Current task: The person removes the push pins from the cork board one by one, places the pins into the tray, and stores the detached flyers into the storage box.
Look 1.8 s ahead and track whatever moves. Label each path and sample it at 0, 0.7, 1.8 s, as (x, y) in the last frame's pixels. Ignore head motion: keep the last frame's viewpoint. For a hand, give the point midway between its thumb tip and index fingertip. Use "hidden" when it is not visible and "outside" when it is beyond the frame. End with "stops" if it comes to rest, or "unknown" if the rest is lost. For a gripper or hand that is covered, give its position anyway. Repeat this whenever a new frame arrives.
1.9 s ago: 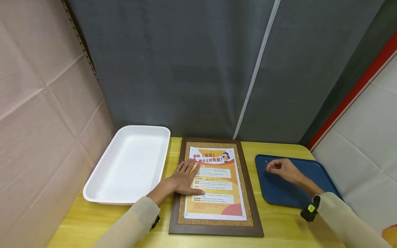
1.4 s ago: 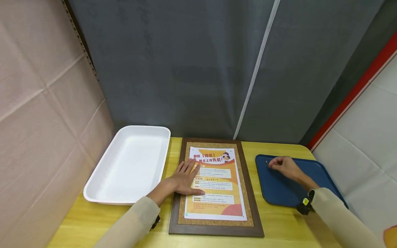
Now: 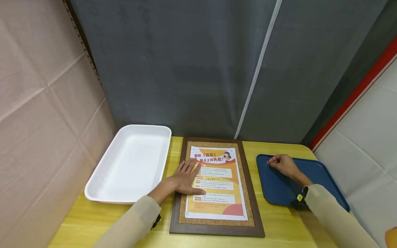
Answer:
right hand: (270, 165) (271, 163) (244, 172)

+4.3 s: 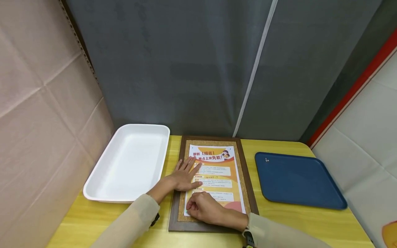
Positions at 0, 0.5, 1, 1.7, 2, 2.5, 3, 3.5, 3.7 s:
pale green push pin: (187, 211) (187, 211) (187, 211) (187, 211) (188, 212) (192, 214) (201, 211) (210, 206) (213, 202)
right hand: (188, 213) (188, 213) (188, 214) (189, 215) (189, 216) (192, 217) (201, 212) (211, 206) (213, 203)

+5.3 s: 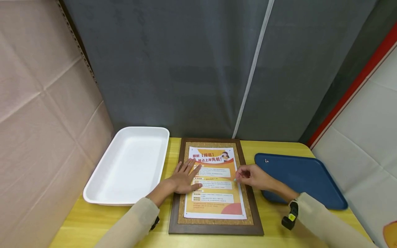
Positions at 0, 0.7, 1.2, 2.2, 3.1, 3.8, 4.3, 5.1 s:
pale green push pin: (235, 180) (247, 172) (259, 165) (271, 163) stops
right hand: (238, 182) (250, 173) (262, 167) (275, 165) (275, 165) (266, 160) (255, 162) (241, 166)

